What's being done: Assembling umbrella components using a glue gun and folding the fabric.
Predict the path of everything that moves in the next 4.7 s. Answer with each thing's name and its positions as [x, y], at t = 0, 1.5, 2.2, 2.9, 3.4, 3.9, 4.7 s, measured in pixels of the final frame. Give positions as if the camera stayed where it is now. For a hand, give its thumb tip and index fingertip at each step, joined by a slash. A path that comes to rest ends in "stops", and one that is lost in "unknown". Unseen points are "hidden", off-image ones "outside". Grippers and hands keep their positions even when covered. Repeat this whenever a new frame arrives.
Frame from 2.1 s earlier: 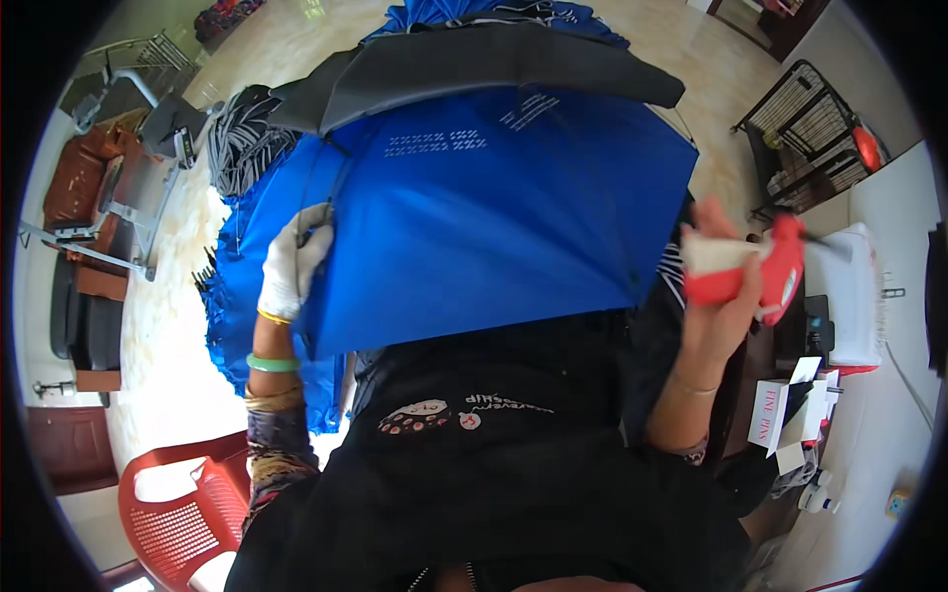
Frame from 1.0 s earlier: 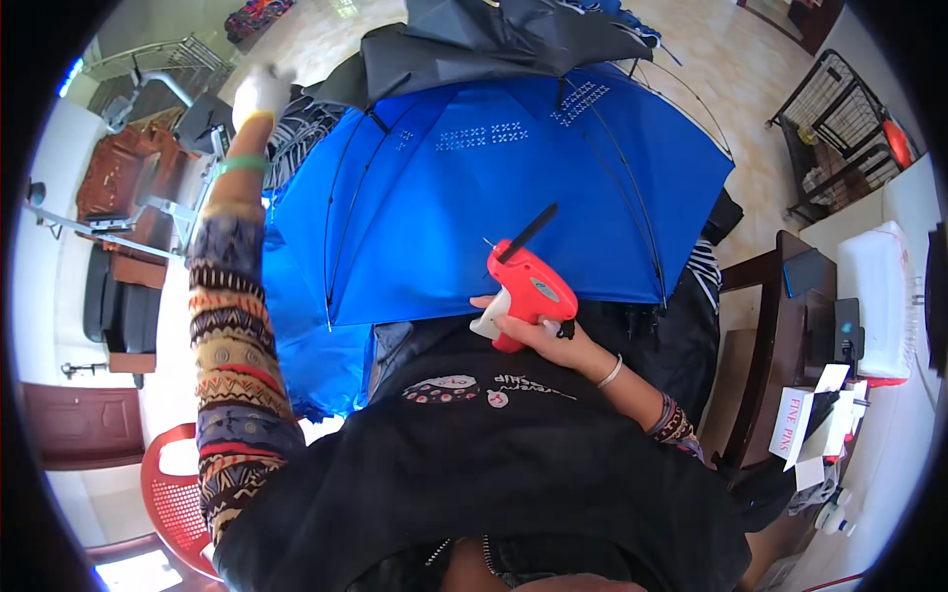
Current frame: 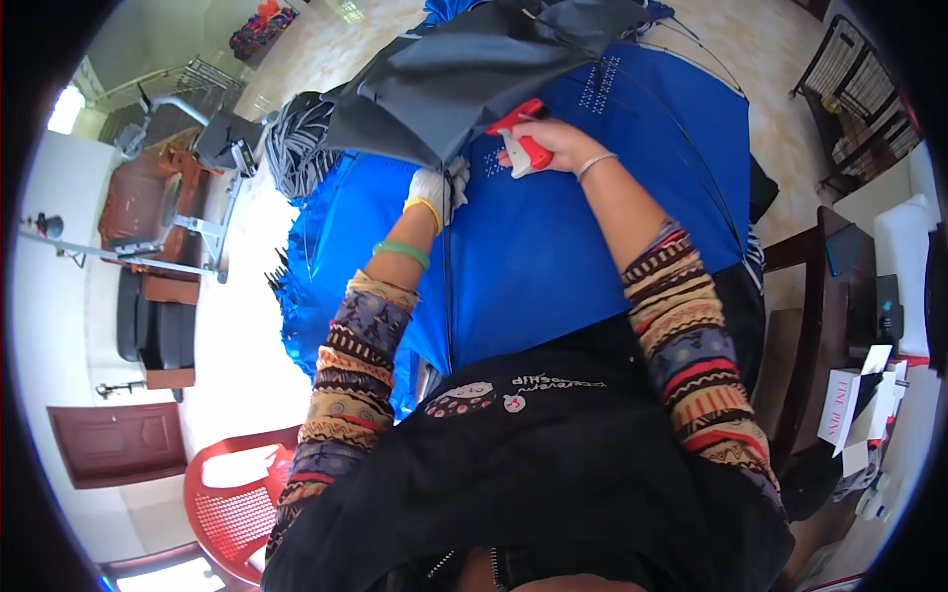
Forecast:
red tagging gun: [520, 133] [504, 158] [524, 125] [504, 233] [508, 232] [501, 238] [498, 231]
blue and black double-canopy umbrella: [533, 170] [550, 164] [523, 190] [511, 205] [508, 203] [506, 200] [531, 160]
left hand: [464, 157]/[472, 165] [474, 157]/[478, 169] [425, 187]/[435, 195] [458, 244]/[446, 250] [456, 245]/[445, 252] [455, 249]/[446, 255] [454, 244]/[446, 238]
right hand: [510, 136]/[499, 136] [485, 173]/[482, 169] [510, 136]/[499, 135] [494, 256]/[486, 245] [499, 253]/[492, 242] [489, 253]/[483, 252] [486, 253]/[485, 260]

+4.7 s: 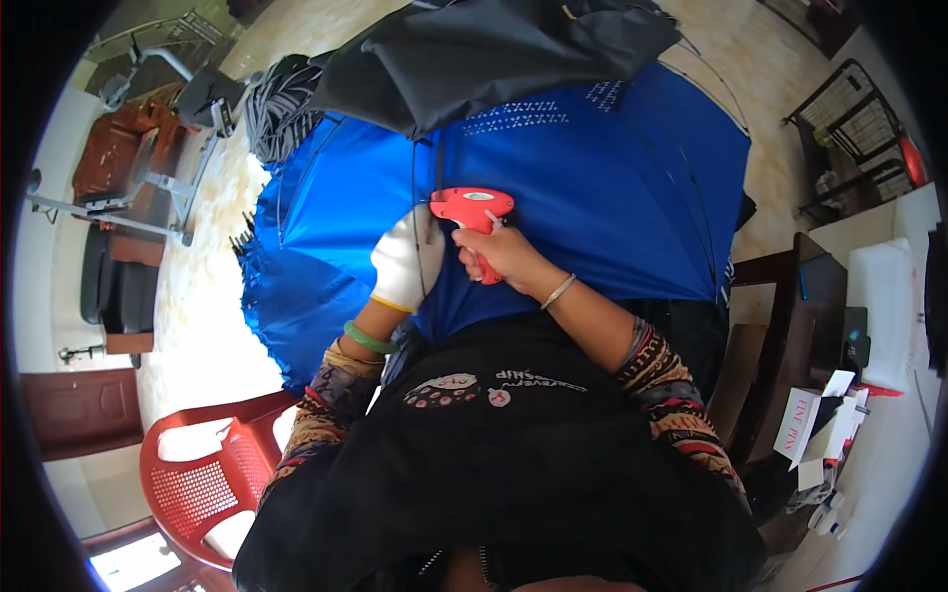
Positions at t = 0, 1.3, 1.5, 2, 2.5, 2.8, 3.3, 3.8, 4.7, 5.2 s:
red tagging gun: [474, 215] [585, 274] [579, 187] [512, 146] [501, 151] [504, 150] [505, 147] [505, 144] [530, 118] [519, 116]
blue and black double-canopy umbrella: [518, 148] [505, 149] [492, 168] [503, 161] [500, 157] [501, 155] [501, 153] [497, 149] [501, 145] [489, 157]
left hand: [427, 224]/[420, 217] [453, 97]/[457, 107] [458, 133]/[463, 144] [459, 145]/[462, 155] [457, 140]/[463, 152] [461, 142]/[464, 152] [466, 141]/[469, 150] [463, 138]/[466, 148] [426, 98]/[438, 107] [414, 185]/[414, 198]
right hand: [460, 236]/[458, 243] [589, 286]/[550, 276] [572, 186]/[547, 185] [495, 134]/[489, 134] [486, 141]/[487, 140] [489, 137]/[488, 136] [490, 144]/[484, 140] [491, 143]/[485, 137] [509, 116]/[496, 114] [508, 121]/[493, 122]

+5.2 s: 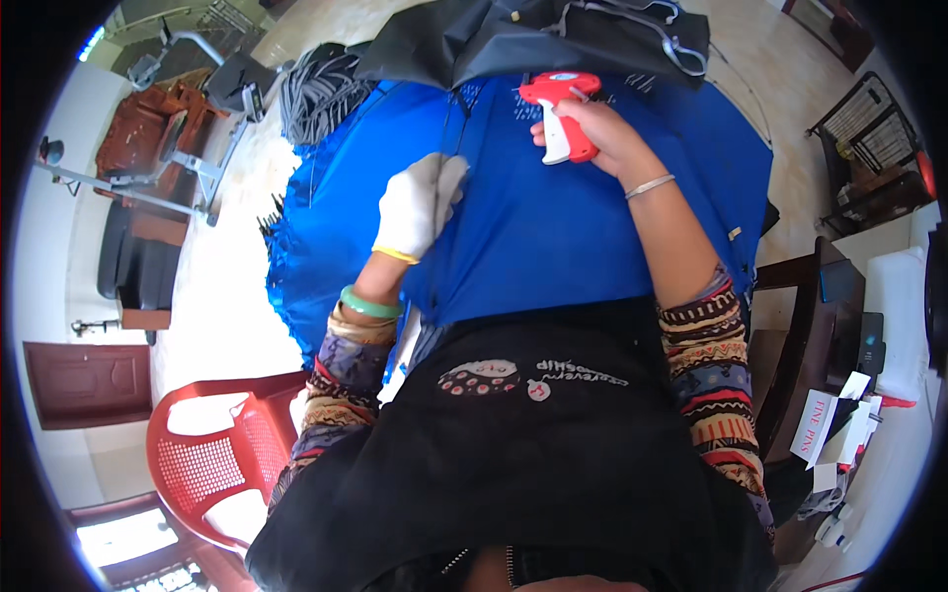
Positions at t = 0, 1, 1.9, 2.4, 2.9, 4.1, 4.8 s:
red tagging gun: [561, 105] [530, 202] [532, 203] [531, 207] [803, 278] hidden [835, 333]
blue and black double-canopy umbrella: [533, 141] [530, 153] [534, 150] [529, 152] [572, 141] [529, 121] [501, 129]
left hand: [459, 162]/[458, 176] [480, 206]/[467, 210] [483, 205]/[472, 213] [486, 210]/[478, 218] [431, 170]/[428, 162] [495, 177]/[488, 170] [498, 179]/[490, 172]
right hand: [551, 109]/[536, 110] [518, 220]/[510, 213] [520, 223]/[512, 215] [514, 229]/[511, 231] [772, 289]/[760, 262] unknown

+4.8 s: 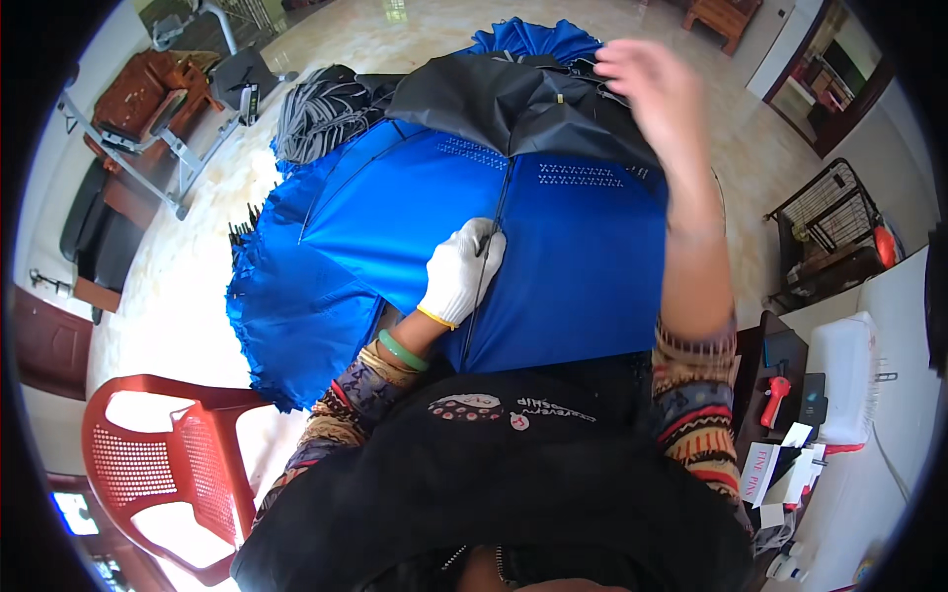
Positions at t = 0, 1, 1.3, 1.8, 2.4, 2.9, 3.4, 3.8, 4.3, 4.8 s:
blue and black double-canopy umbrella: [511, 192] [520, 186] [537, 179] [543, 176] [577, 186] [614, 184] [624, 185] [629, 183] [632, 193] [605, 186]
left hand: [499, 237]/[491, 229] [541, 207]/[534, 197] [538, 231]/[522, 201] [511, 288]/[513, 270] [511, 276]/[503, 253] [495, 229]/[487, 202] [450, 194]/[447, 184] [452, 181]/[450, 160] [479, 221]/[482, 186] [471, 258]/[469, 218]
right hand: [625, 54]/[609, 49] [589, 207]/[590, 228] [550, 207]/[550, 223] [551, 285]/[534, 264] [534, 296]/[524, 284] [544, 261]/[549, 258] [544, 247]/[559, 249] [540, 231]/[544, 228] [533, 235]/[545, 234] [546, 296]/[551, 282]

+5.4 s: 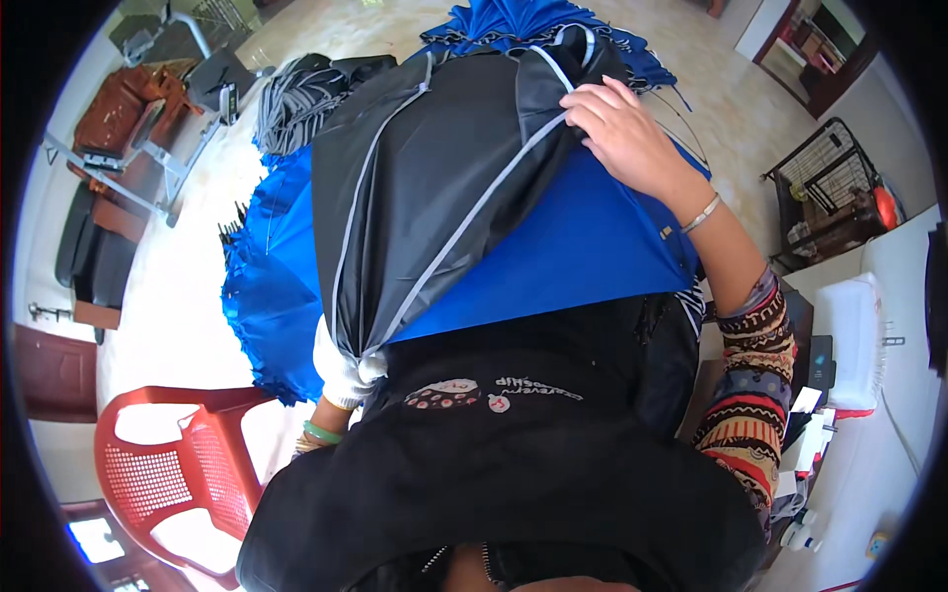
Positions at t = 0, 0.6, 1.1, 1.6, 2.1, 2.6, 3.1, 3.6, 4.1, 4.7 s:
blue and black double-canopy umbrella: [481, 200] [465, 205] [499, 132] [436, 131] [392, 129] [425, 136] [482, 151] [497, 131] [482, 136] [463, 131]
left hand: [393, 351]/[348, 300] [339, 325]/[334, 308] [510, 319]/[533, 275] [497, 257]/[523, 219] [527, 173]/[502, 163] [519, 197]/[517, 191] [414, 244]/[405, 226] [482, 329]/[496, 271] [487, 262]/[507, 241] [483, 226]/[476, 192]
right hand: [584, 132]/[578, 126] [660, 278]/[659, 274] [515, 192]/[498, 188] [499, 197]/[483, 196] [532, 164]/[511, 155] [541, 185]/[519, 169] [725, 118]/[719, 118] [484, 212]/[482, 201] [507, 257]/[500, 253] [492, 235]/[470, 230]

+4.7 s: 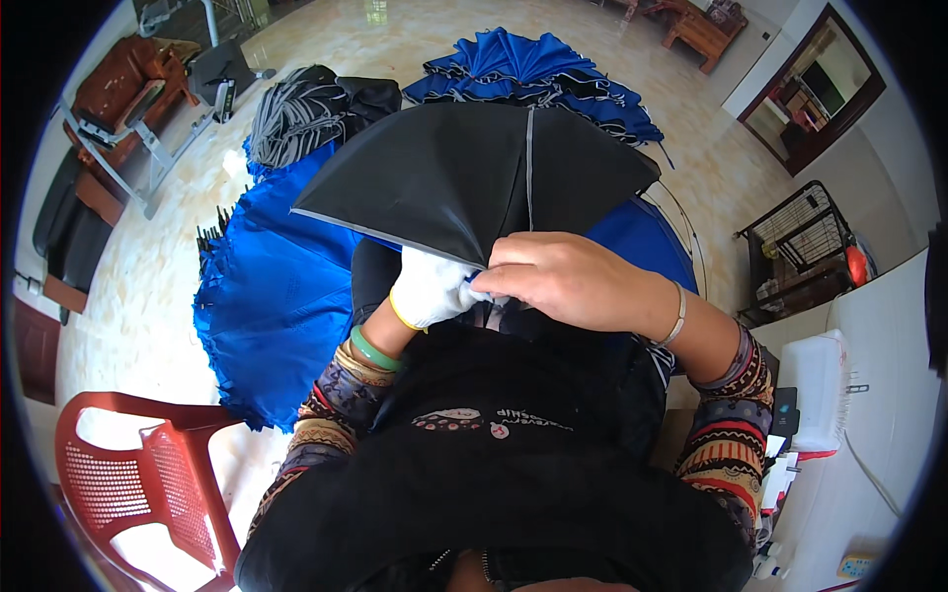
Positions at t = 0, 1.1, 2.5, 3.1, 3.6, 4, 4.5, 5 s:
blue and black double-canopy umbrella: [489, 185] [480, 178] [532, 195] [508, 188] [500, 185] [500, 194] [497, 232] [523, 203]
left hand: [489, 280]/[486, 245] [484, 252]/[481, 231] [504, 366]/[517, 321] [495, 289]/[507, 263] [503, 265]/[507, 236] [474, 288]/[477, 251] [352, 334]/[337, 302] [513, 390]/[533, 355]
right hand: [512, 297]/[492, 290] [505, 285]/[494, 270] [506, 268]/[475, 243] [520, 317]/[515, 311] [522, 302]/[519, 292] [558, 305]/[554, 280] [680, 296]/[684, 289] [530, 310]/[503, 294]

